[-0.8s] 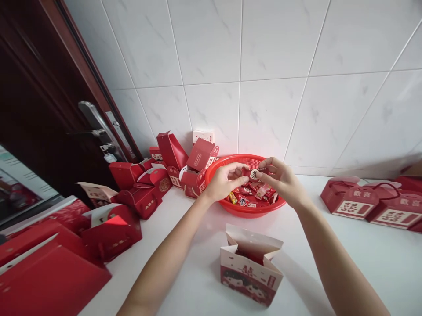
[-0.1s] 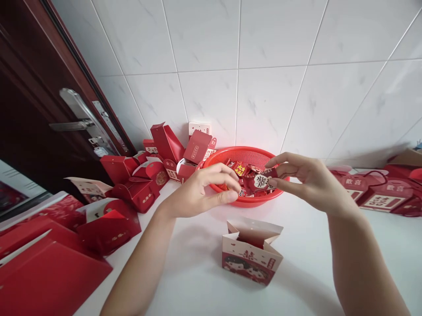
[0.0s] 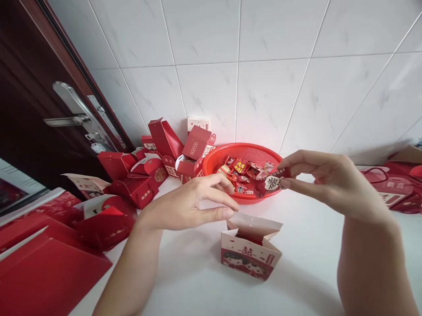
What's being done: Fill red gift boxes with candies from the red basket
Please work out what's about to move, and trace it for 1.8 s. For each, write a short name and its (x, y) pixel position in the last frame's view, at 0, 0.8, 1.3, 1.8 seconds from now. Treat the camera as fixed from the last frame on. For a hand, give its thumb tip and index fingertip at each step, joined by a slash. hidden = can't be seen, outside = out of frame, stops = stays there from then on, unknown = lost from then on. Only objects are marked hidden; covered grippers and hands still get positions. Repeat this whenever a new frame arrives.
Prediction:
red and cream gift box with cartoon couple: (250, 248) (255, 267) (253, 267) (255, 262)
bunch of red wrapped candies: (273, 182) (263, 255) (250, 257) (260, 251)
left hand: (234, 211)/(241, 214) (243, 282)/(242, 264) (244, 286)/(243, 264) (245, 285)/(240, 260)
right hand: (279, 180)/(279, 174) (289, 273)/(297, 298) (278, 272)/(278, 300) (295, 254)/(280, 269)

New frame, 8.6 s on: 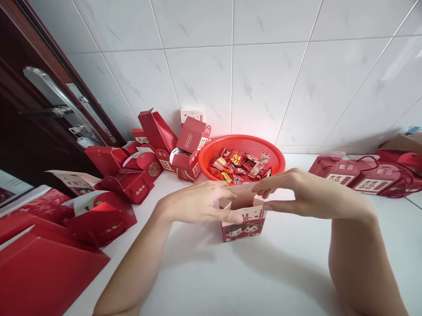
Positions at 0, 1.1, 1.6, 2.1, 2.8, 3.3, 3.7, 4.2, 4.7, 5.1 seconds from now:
red and cream gift box with cartoon couple: (243, 216) (241, 189) (245, 191) (255, 204) (277, 210) (373, 139) (316, 163) (314, 167) (323, 165) (323, 165)
left hand: (240, 213)/(240, 205) (232, 164)/(233, 147) (231, 163)/(233, 148) (238, 173)/(236, 160) (239, 165)/(242, 152) (232, 157)/(233, 149) (219, 154)/(222, 148) (202, 149)/(203, 144) (182, 145)/(184, 142) (195, 158)/(195, 158)
right hand: (262, 204)/(250, 200) (255, 166)/(244, 163) (258, 167)/(245, 147) (260, 166)/(250, 162) (262, 165)/(266, 174) (381, 122)/(374, 131) (323, 152)/(318, 157) (312, 153)/(323, 152) (300, 149)/(295, 146) (260, 168)/(254, 165)

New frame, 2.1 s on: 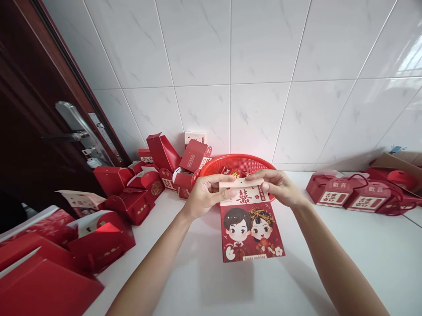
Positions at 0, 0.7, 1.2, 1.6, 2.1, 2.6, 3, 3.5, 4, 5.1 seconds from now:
red and cream gift box with cartoon couple: (249, 220) (264, 224) (332, 170) (307, 183) (307, 186) stops
red gift box with white interior and rope handles: (184, 183) (184, 183) (184, 183) (184, 183) (184, 183) (184, 183) (189, 186) (192, 200) (250, 239) (245, 259)
left hand: (238, 192)/(236, 180) (238, 185)/(241, 172) (232, 178)/(233, 171) (221, 176)/(223, 170) (207, 173)/(207, 168) (188, 167)/(190, 164) (198, 178)/(197, 177) (199, 186)/(196, 193) (252, 237)/(256, 244) (239, 277)/(235, 245)
right hand: (258, 186)/(248, 182) (259, 185)/(263, 194) (355, 149)/(352, 155) (316, 170)/(313, 175) (307, 172)/(318, 170) (294, 169)/(290, 165) (259, 186)/(253, 184) (257, 187)/(253, 187) (247, 216)/(245, 187) (271, 238)/(262, 229)

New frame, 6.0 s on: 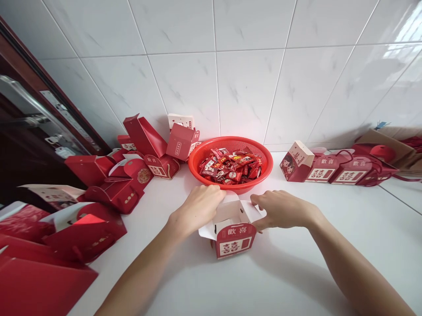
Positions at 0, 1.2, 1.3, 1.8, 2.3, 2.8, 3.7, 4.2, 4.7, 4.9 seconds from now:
right hand: (249, 228)/(263, 217) (252, 212)/(260, 203) (253, 208)/(259, 199) (254, 207)/(255, 197) (251, 164)/(247, 163) (234, 171)/(228, 171) (236, 153)/(245, 157) (235, 151)/(242, 155) (236, 146)/(243, 155) (237, 147)/(242, 154)

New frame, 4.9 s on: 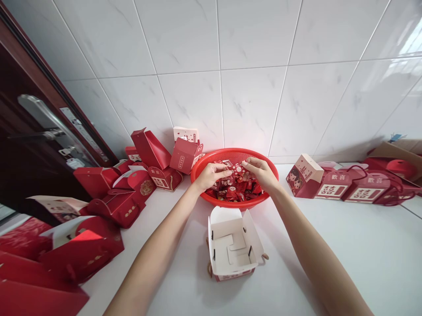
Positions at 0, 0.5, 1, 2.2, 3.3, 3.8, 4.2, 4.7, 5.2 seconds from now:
bunch of red and pink candy packets: (236, 169) (235, 168) (235, 169) (227, 167) (227, 166) (225, 167) (228, 169) (231, 168) (232, 164)
left hand: (236, 172)/(230, 177) (236, 170)/(230, 177) (234, 170)/(230, 175) (231, 170)/(230, 171) (228, 173)/(230, 175) (231, 191)/(232, 182) (225, 168)/(230, 168) (234, 175)/(236, 164) (233, 170)/(230, 157)
right hand: (240, 162)/(246, 169) (237, 167)/(237, 164) (238, 169)/(238, 166) (242, 177)/(236, 171) (241, 171)/(242, 172) (241, 180)/(246, 180) (241, 173)/(244, 174) (242, 170)/(244, 170) (249, 163)/(253, 164)

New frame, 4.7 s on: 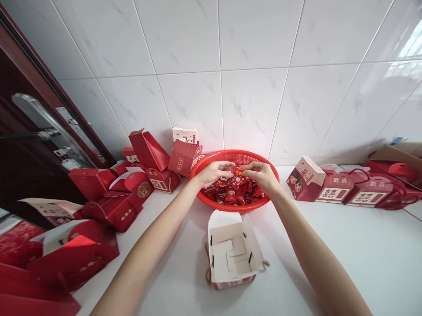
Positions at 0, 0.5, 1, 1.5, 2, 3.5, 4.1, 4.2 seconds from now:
bunch of red and pink candy packets: (231, 170) (232, 166) (231, 164) (237, 164) (238, 167) (243, 161) stops
left hand: (234, 177)/(236, 166) (233, 172)/(230, 159) (235, 169)/(230, 158) (235, 162)/(233, 155) (235, 167)/(233, 159) (238, 164)/(236, 169) (236, 200)/(232, 194) (233, 197)/(235, 191)
right hand: (242, 172)/(244, 172) (250, 166)/(254, 167) (235, 175)/(243, 173) (237, 173)/(241, 175) (234, 174)/(240, 176) (245, 163)/(244, 168) (247, 164)/(246, 167) (248, 163)/(246, 166)

